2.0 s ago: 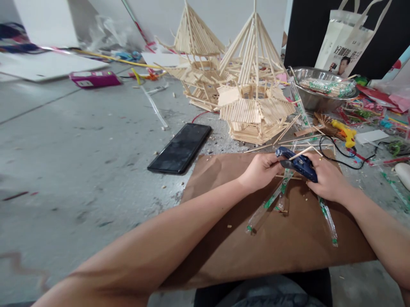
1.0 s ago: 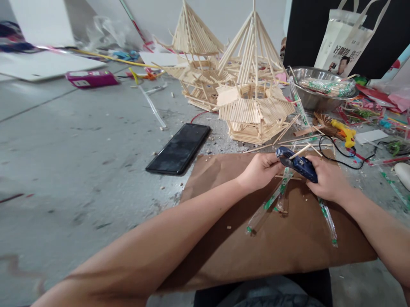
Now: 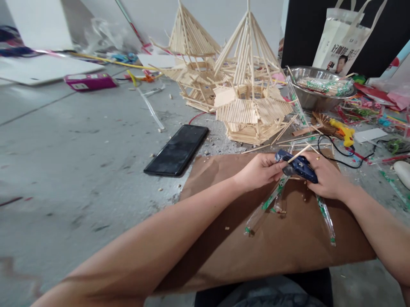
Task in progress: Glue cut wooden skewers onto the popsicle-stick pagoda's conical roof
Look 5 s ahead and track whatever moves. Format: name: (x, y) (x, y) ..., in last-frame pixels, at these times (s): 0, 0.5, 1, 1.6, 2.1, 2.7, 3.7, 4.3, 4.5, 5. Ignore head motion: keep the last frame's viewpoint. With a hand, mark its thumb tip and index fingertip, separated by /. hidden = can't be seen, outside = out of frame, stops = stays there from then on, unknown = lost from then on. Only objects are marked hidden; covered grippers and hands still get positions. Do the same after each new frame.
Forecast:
blue cutting pliers: (300, 165) (307, 156) stops
cut wooden skewer: (297, 155) (289, 148) hidden hidden hidden hidden (288, 153) (252, 71) (252, 70) (249, 68)
left hand: (290, 165)/(278, 177) (282, 158)/(284, 165) (287, 170)/(284, 178) (286, 176)/(281, 182) (290, 181)/(284, 188) (275, 158)/(280, 151) (290, 159)/(288, 164) (249, 79)/(250, 95) (249, 76)/(249, 96) (250, 75)/(245, 97)
right hand: (309, 180)/(295, 158) (307, 167)/(313, 146) (301, 170)/(296, 159) (296, 174)/(300, 179) (297, 181)/(299, 186) (302, 170)/(293, 156) (296, 151)/(297, 154) (260, 68)/(263, 68) (250, 67)/(253, 69) (249, 68)/(253, 67)

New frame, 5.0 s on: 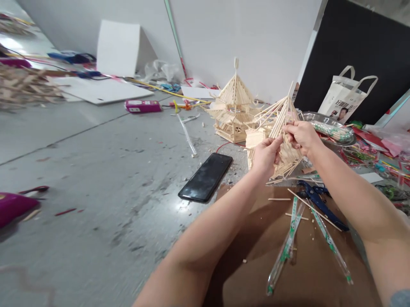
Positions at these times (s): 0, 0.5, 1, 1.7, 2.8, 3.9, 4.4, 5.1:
yellow hot glue gun: hidden hidden hidden hidden hidden (347, 173) (367, 132) (320, 126)
left hand: (284, 135)/(276, 147) (284, 137)/(276, 146) (283, 136)/(277, 146) (278, 143)/(279, 142) (282, 136)/(276, 143) stops
right hand: (282, 128)/(286, 130) (282, 127)/(286, 129) (282, 125)/(285, 130) (282, 126)/(286, 132) (327, 153)/(327, 155) (348, 174)/(351, 180) (355, 147)/(353, 142) (312, 141)/(314, 141)

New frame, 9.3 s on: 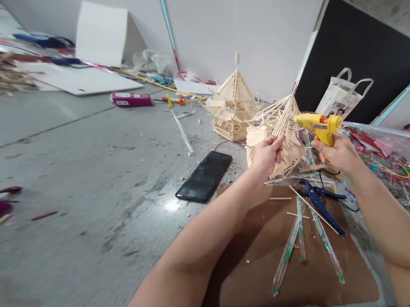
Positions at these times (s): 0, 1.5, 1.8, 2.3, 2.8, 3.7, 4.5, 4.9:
yellow hot glue gun: (320, 127) (314, 135) (313, 134) (311, 133) (311, 133) (321, 127) (317, 128) (315, 128)
right hand: (310, 142)/(317, 148) (306, 152)/(312, 152) (306, 152)/(307, 145) (305, 151)/(306, 144) (304, 151)/(307, 144) (312, 143)/(317, 148) (309, 145)/(316, 150) (308, 145)/(314, 150)

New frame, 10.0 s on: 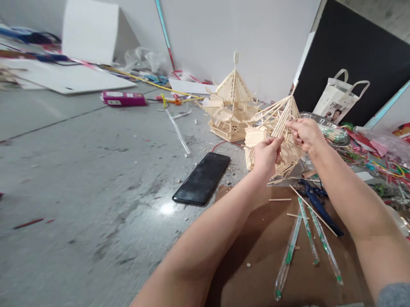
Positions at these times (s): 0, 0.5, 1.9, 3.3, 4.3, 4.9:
left hand: (284, 135)/(278, 147) (283, 135)/(277, 148) (281, 138)/(280, 143) (285, 137)/(278, 146) (280, 133)/(282, 141) (273, 137)/(277, 140)

